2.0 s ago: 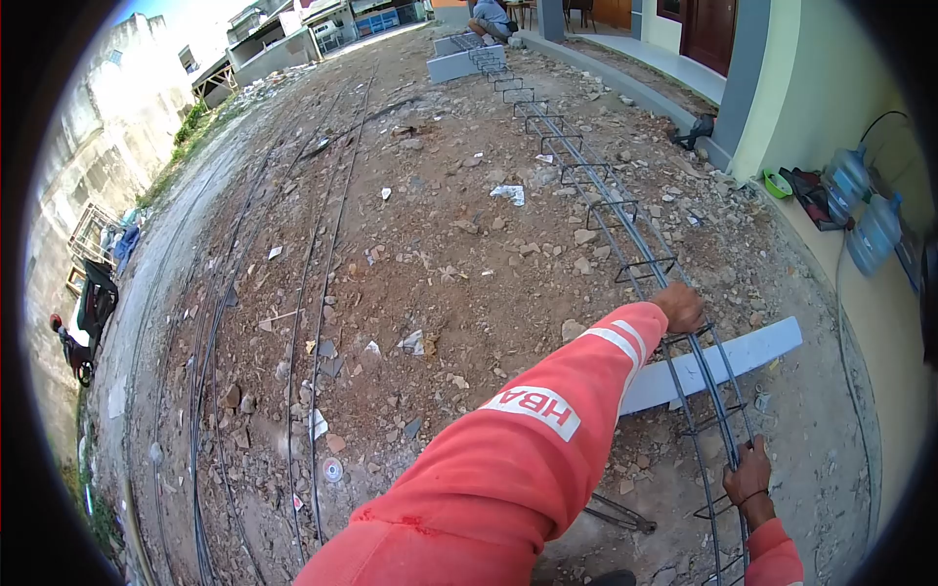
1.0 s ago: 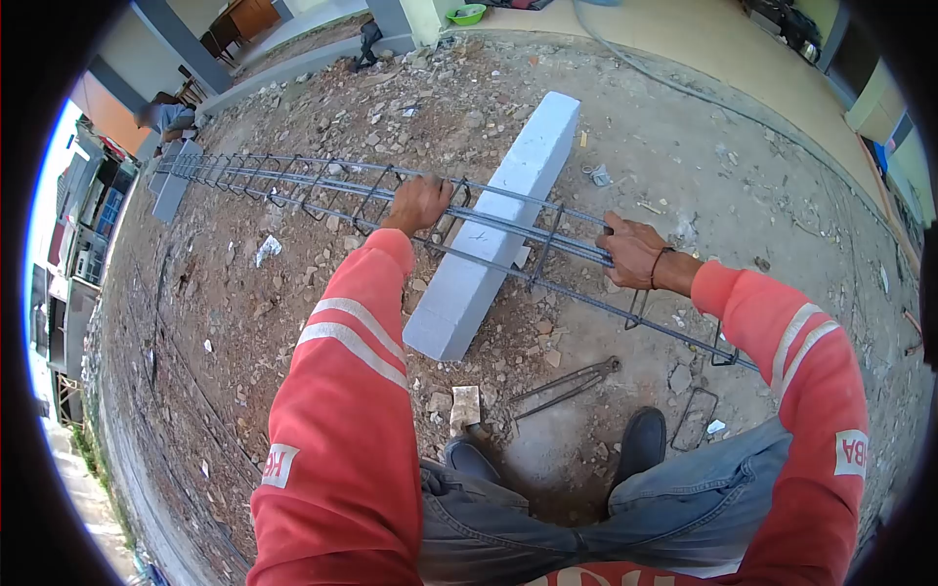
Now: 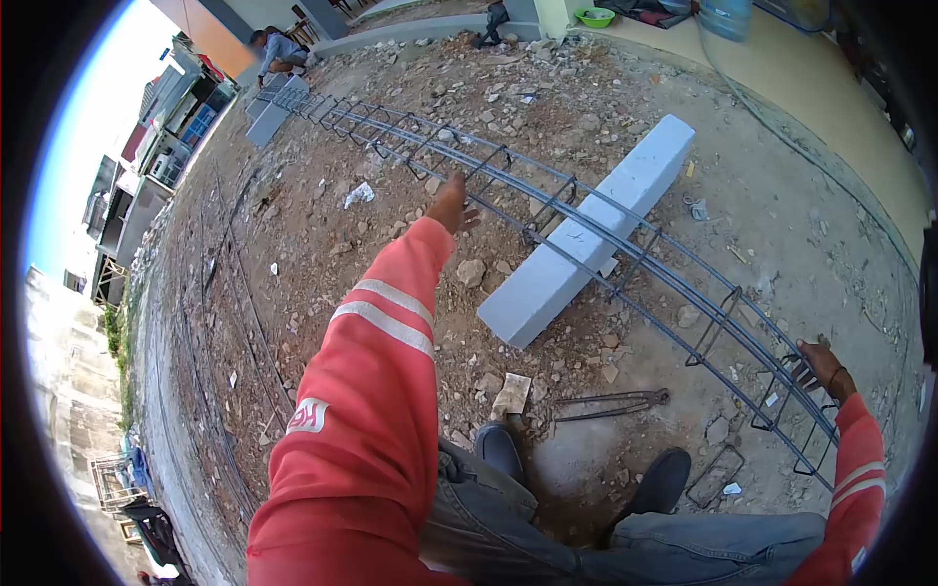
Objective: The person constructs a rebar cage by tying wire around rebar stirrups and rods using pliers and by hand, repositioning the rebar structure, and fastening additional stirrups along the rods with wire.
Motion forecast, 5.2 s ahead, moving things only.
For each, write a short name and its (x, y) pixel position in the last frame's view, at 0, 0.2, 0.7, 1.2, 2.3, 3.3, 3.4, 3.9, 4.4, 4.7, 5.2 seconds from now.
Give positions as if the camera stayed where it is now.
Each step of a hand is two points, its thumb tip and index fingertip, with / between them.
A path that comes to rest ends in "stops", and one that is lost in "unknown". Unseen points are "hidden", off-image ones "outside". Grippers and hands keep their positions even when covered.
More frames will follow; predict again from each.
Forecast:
long steel rebar cage with stirrups: (564, 217) (556, 206) (544, 201) (547, 204) (548, 191) (520, 116) (526, 112) (577, 175) (590, 233) (590, 229) (573, 223)
left hand: (463, 173)/(459, 186) (477, 175)/(472, 181) (496, 191)/(499, 197) (503, 189)/(511, 200) (501, 193)/(516, 148) (410, 54)/(442, 65) (419, 65)/(458, 63) (455, 124)/(494, 125) (494, 179)/(494, 219) (546, 172)/(526, 172) (655, 274)/(636, 224)
right hand: (802, 338)/(795, 360) (801, 342)/(796, 370) (809, 336)/(802, 365) (797, 396)/(804, 376) (846, 386)/(848, 365) unknown

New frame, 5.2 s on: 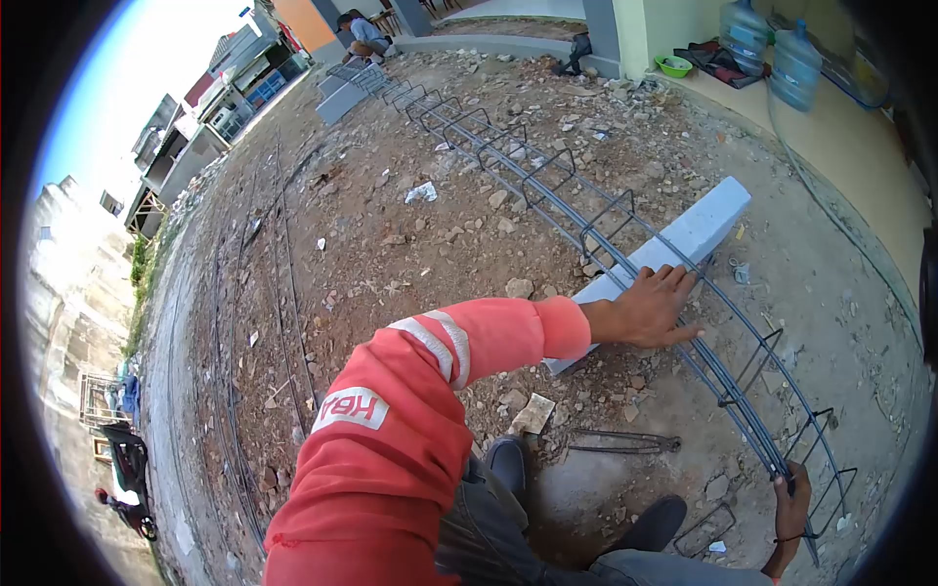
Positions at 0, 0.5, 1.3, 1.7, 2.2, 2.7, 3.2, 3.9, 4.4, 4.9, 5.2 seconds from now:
long steel rebar cage with stirrups: (630, 264) (640, 270) (629, 270) (628, 271) (623, 273) (633, 277) (635, 277) (641, 275) stops
left hand: (696, 325)/(687, 275) (644, 286)/(648, 274) (673, 287)/(667, 277) (688, 273)/(685, 263) (691, 275)/(685, 266) (664, 316)/(659, 307) (661, 312)/(653, 308) (805, 482)/(780, 471) (795, 481)/(781, 465) (792, 484)/(778, 462) (791, 481)/(786, 448)
right hand: (778, 479)/(785, 470) (801, 471)/(800, 466) (805, 467)/(810, 467) (791, 475)/(791, 479) (784, 477)/(791, 479) (790, 491)/(798, 486) (795, 479)/(797, 484) (792, 481)/(796, 482) (802, 577)/(809, 576) outside (725, 578)/(735, 583)

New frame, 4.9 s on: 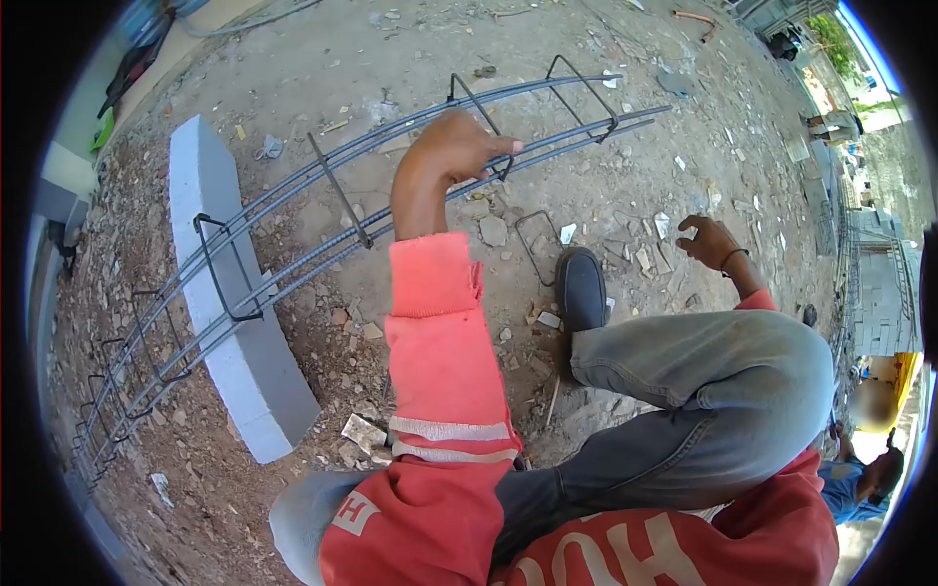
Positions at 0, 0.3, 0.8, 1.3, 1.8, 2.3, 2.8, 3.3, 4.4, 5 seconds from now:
long steel rebar cage with stirrups: (234, 267) (235, 271) (242, 270) (244, 269) (244, 269) (215, 289) (216, 284) stops
thin tie wire: hidden (613, 251) (678, 222) (785, 172) (751, 118) (633, 169) (585, 180) (602, 175) (569, 167) (565, 169)
left hand: (522, 153)/(482, 167) (517, 154)/(469, 150) (547, 101)/(488, 97) (737, 144)/(743, 110) (704, 92)/(693, 90) (618, 102)/(600, 106) (609, 131)/(596, 132) (623, 116)/(600, 129) (625, 122)/(602, 123) (623, 122)/(603, 121)
right hand: (677, 240)/(682, 227) (612, 223)/(622, 210) (611, 215)/(619, 219) (761, 155)/(748, 188) (799, 114)/(763, 104) (700, 168)/(691, 175) (661, 184)/(647, 193) (659, 172)/(647, 172) (618, 144)/(604, 148) (617, 144)/(603, 148)

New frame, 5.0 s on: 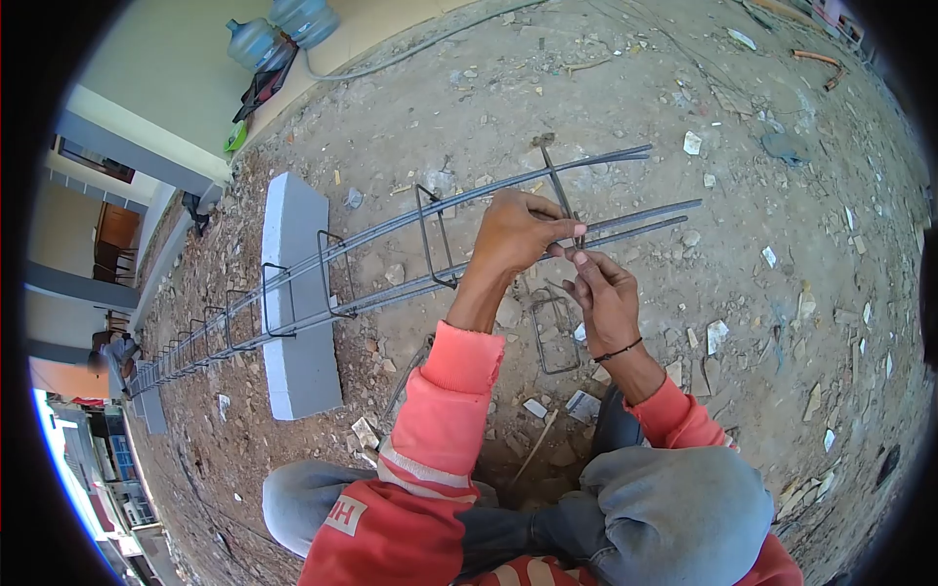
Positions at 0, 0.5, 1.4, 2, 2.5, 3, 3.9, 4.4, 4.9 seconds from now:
thin tie wire: (576, 264) (593, 283) (627, 176) (641, 198) (640, 229) (652, 202) (589, 243) (581, 244) (571, 269)
left hand: (583, 230)/(565, 226) (576, 234)/(564, 225) (589, 234)/(578, 228) (587, 230)/(586, 221) (586, 230)/(584, 224) (588, 230)/(586, 225) (581, 246)/(573, 223) (577, 244)/(572, 231) (580, 261)/(576, 250)
right hand: (579, 255)/(568, 257) (605, 301)/(610, 300) (650, 178)/(646, 168) (696, 199)/(687, 199) (681, 259)/(676, 251) (714, 194)/(715, 198) (609, 253)/(611, 237) (599, 257)/(591, 241) (600, 263)/(607, 262)

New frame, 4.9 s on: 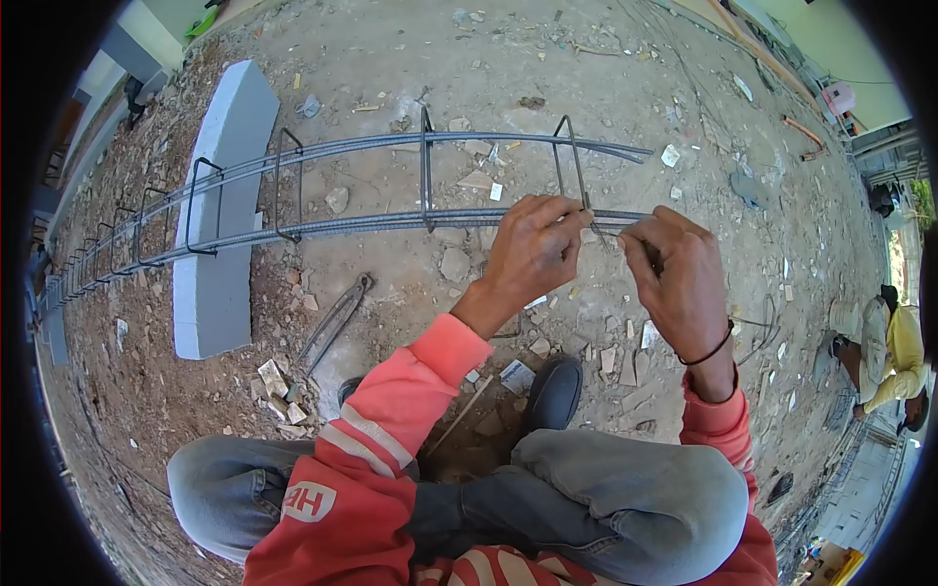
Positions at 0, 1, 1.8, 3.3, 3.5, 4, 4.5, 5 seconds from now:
long steel rebar cage with stirrups: (223, 207) (233, 198) (216, 195) (216, 195) (225, 191) (228, 189) (226, 192) (213, 198)
long-handled steel pliers: (336, 321) (336, 321) (336, 321) (654, 261) (638, 253) (610, 286) (596, 304) (613, 314)
thin tie wire: (608, 239) (597, 229) (582, 260) (582, 260) (582, 260) (560, 245) (647, 224) (552, 245)
left hand: (583, 232)/(586, 220) (591, 190)/(541, 195) (426, 292)/(411, 292) (610, 178)/(563, 175) (605, 177)/(579, 190) (584, 175)/(573, 194) (581, 187)/(573, 206) (583, 192)/(573, 209)
right hand: (630, 242)/(635, 243) (593, 228)/(600, 239) (676, 232)/(653, 231) (687, 296)/(673, 263) (675, 287)/(660, 249) (597, 312)/(610, 298) (590, 327)/(588, 313) (608, 363)/(588, 342)

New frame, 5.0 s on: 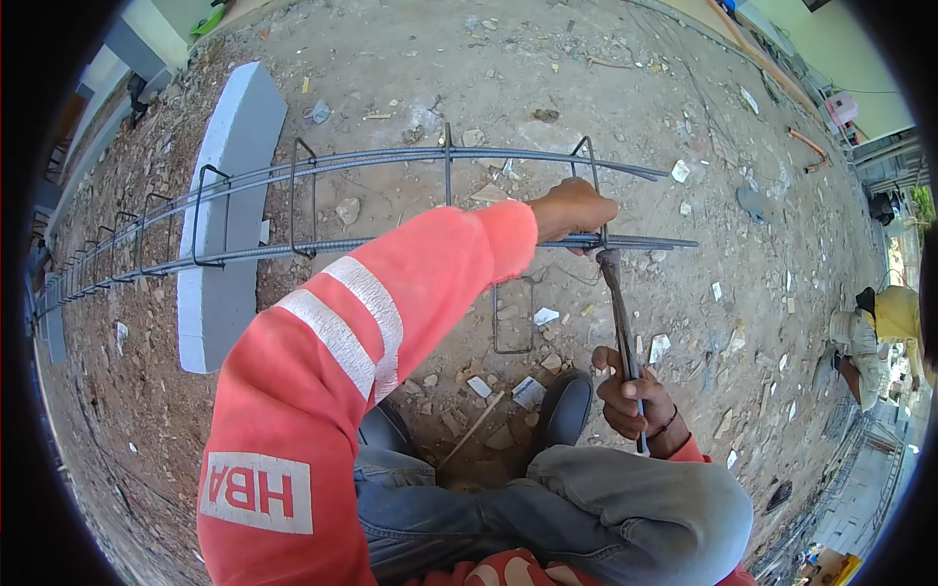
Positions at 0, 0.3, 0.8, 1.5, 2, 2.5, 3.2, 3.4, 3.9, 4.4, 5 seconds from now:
long steel rebar cage with stirrups: (227, 217) (233, 216) (240, 216) (254, 207) (230, 218) (226, 221) (232, 217) (233, 215) (269, 205) stops
long-handled steel pliers: (623, 330) (633, 311) (636, 309) (601, 308) (625, 307) (598, 336) (615, 325) (557, 347) (618, 332) (627, 332) (728, 328)
thin tie wire: (583, 275) (581, 265) (597, 263) hidden hidden hidden hidden hidden hidden hidden hidden
left hand: (604, 213)/(593, 230) (606, 212)/(590, 225) (615, 227)/(601, 238) (604, 230)/(590, 240) (610, 228)/(595, 239) (606, 239)/(584, 241) (613, 234)/(592, 239) (623, 218)/(598, 233) (621, 317)/(591, 289) (611, 328)/(598, 334) (688, 286)/(675, 285)
right hand: (628, 386)/(607, 365) (645, 356)/(641, 328) (650, 349)/(648, 333) (585, 356)/(595, 337) (630, 355)/(645, 345) (602, 391)/(584, 407) (612, 371)/(603, 399) (574, 382)/(560, 386) (593, 383)/(601, 367) (611, 369)/(615, 366) (652, 288)/(638, 295)

